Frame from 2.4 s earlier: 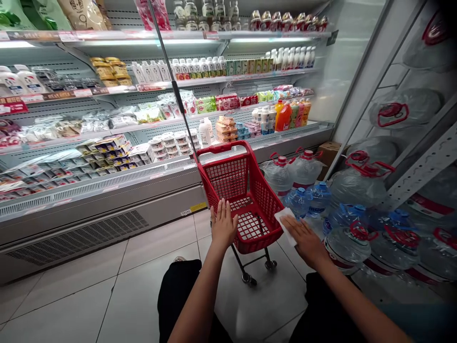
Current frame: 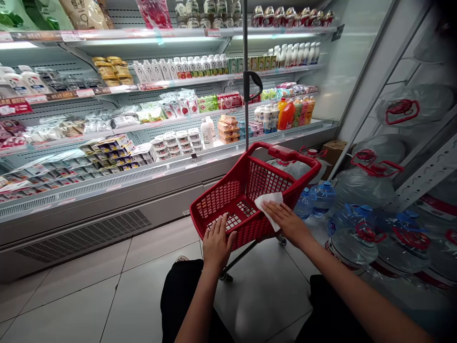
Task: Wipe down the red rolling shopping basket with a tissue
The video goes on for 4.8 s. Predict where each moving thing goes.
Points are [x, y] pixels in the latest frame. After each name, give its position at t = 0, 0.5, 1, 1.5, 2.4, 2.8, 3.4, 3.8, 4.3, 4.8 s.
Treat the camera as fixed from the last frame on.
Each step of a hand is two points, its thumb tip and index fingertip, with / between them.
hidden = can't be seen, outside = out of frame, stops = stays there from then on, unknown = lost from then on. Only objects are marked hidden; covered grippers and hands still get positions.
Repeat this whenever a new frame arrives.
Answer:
red rolling shopping basket: [248, 198] [241, 195] [239, 200] [246, 197] [248, 196] [251, 190] [259, 190] [264, 193] [269, 194] [275, 195]
white tissue: [268, 206] [256, 208] [264, 199] [260, 230] [267, 236] [291, 215] [304, 224] [294, 218] [295, 217] [255, 197]
left hand: [233, 232]/[226, 214] [250, 237]/[240, 215] [231, 246]/[227, 220] [242, 240]/[238, 217] [250, 249]/[251, 229] [249, 224]/[251, 208] [244, 213]/[256, 198] [266, 220]/[275, 203] [239, 200]/[245, 188] [242, 200]/[248, 186]
right hand: [282, 220]/[264, 207] [264, 225]/[248, 209] [277, 213]/[258, 198] [268, 248]/[249, 232] [269, 254]/[256, 236] [285, 231]/[284, 212] [298, 235]/[296, 217] [278, 225]/[282, 206] [286, 226]/[283, 206] [238, 208]/[238, 189]

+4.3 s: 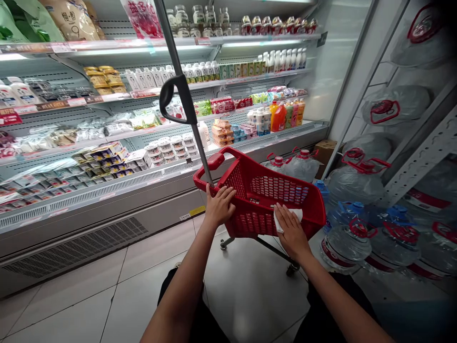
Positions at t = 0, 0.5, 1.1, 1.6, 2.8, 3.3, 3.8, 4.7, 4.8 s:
red rolling shopping basket: [262, 196] [267, 197] [264, 195] [263, 197] [255, 193] [250, 191] [249, 197] [239, 201] [237, 200]
white tissue: [288, 217] [249, 200] [282, 210] [259, 208] [274, 215] [275, 229] [292, 228] [256, 216] [251, 217]
left hand: [233, 203]/[239, 191] [235, 203]/[241, 189] [237, 202]/[237, 188] [237, 205]/[239, 189] [260, 218]/[260, 200] [248, 210]/[247, 195] [239, 212]/[238, 199] [238, 231]/[231, 212] [249, 236]/[240, 215]
right hand: [280, 227]/[276, 208] [233, 211]/[232, 192] [275, 217]/[273, 199] [256, 216]/[252, 197] [269, 220]/[266, 201] [276, 238]/[272, 217] [307, 242]/[282, 227] [258, 234]/[244, 219] [254, 238]/[240, 224]

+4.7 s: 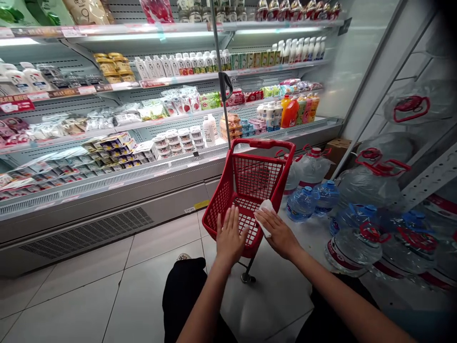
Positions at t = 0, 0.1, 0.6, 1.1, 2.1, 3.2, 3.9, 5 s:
red rolling shopping basket: [248, 196] [246, 195] [246, 195] [252, 197] [251, 195] [250, 185] [247, 184] [259, 185]
white tissue: [266, 212] [260, 213] [276, 190] [285, 190] [294, 184] [260, 195] [264, 192] [274, 226]
left hand: [246, 227]/[239, 208] [258, 233]/[249, 211] [224, 227]/[218, 209] [247, 223]/[247, 206] [252, 227]/[251, 208] [237, 224]/[230, 206] [233, 221]/[232, 207] [252, 225]/[261, 206]
right hand: [267, 231]/[253, 215] [262, 235]/[248, 220] [280, 205]/[267, 191] [284, 208]/[278, 190] [295, 204]/[289, 185] [262, 212]/[252, 195] [266, 208]/[257, 192] [274, 242]/[266, 221]

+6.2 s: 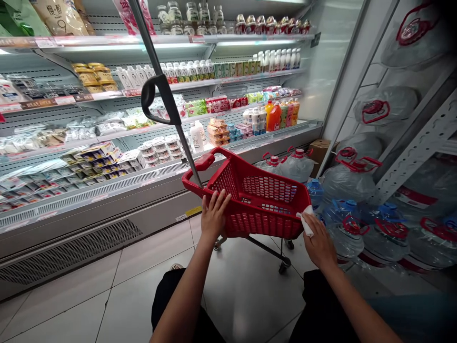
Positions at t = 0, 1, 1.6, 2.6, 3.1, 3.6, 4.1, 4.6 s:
red rolling shopping basket: [248, 196] [250, 198] [250, 201] [247, 196] [243, 193] [244, 193] [241, 192] [238, 197]
white tissue: [307, 219] hidden [286, 209] [277, 214] [297, 214] [273, 228] [264, 230] [259, 231]
left hand: [221, 214]/[232, 195] [230, 213]/[232, 194] [232, 211]/[231, 192] [246, 219]/[248, 201] [235, 207]/[237, 190] [248, 217]/[242, 202] [253, 231]/[247, 214] [244, 230]/[239, 212]

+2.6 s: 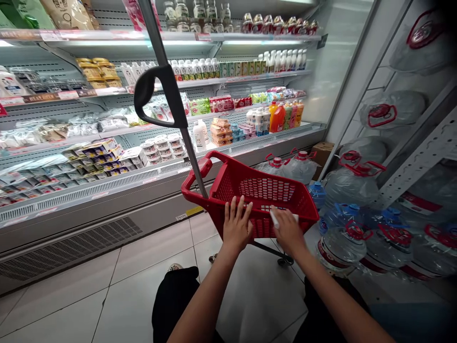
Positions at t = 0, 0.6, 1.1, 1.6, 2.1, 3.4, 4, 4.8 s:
red rolling shopping basket: [251, 198] [247, 195] [248, 195] [245, 193] [242, 198] [237, 199] stops
white tissue: [281, 217] [302, 218] [278, 232] [268, 233] [263, 234] [240, 216] [272, 194] [258, 202]
left hand: [250, 221]/[252, 203] [238, 208]/[241, 192] [252, 219]/[246, 203] [257, 233]/[251, 216] [248, 233]/[243, 214] [223, 231]/[220, 215] [232, 230]/[228, 213] [246, 230]/[242, 211]
right hand: [276, 224]/[273, 205] [302, 231]/[293, 214] [283, 248]/[271, 230] [272, 253]/[259, 233] [270, 254]/[257, 235] [247, 233]/[235, 218] [275, 211]/[266, 194] [267, 218]/[254, 204]

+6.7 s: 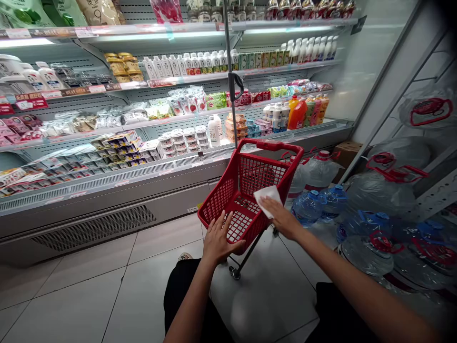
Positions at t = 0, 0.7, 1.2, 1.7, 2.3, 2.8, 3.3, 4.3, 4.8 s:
red rolling shopping basket: [248, 195] [256, 198] [264, 196] [255, 194] [248, 195] [246, 192] [251, 197] [267, 201] [273, 201]
white tissue: [267, 198] [275, 204] [286, 210] [272, 216] [274, 233] [294, 225] [311, 233] [290, 214] [269, 208]
left hand: [243, 241]/[233, 213] [247, 243]/[240, 217] [256, 238]/[248, 215] [250, 234]/[242, 213] [263, 250]/[265, 222] [275, 250]/[269, 218] [256, 229]/[256, 204] [255, 211]/[249, 193] [265, 216]/[261, 193]
right hand: [270, 215]/[259, 200] [275, 221]/[266, 211] [284, 225]/[274, 210] [277, 233]/[264, 218] [270, 252]/[263, 233] [290, 245]/[286, 225] [312, 255]/[309, 233] [284, 227]/[283, 208] [266, 224]/[263, 205]

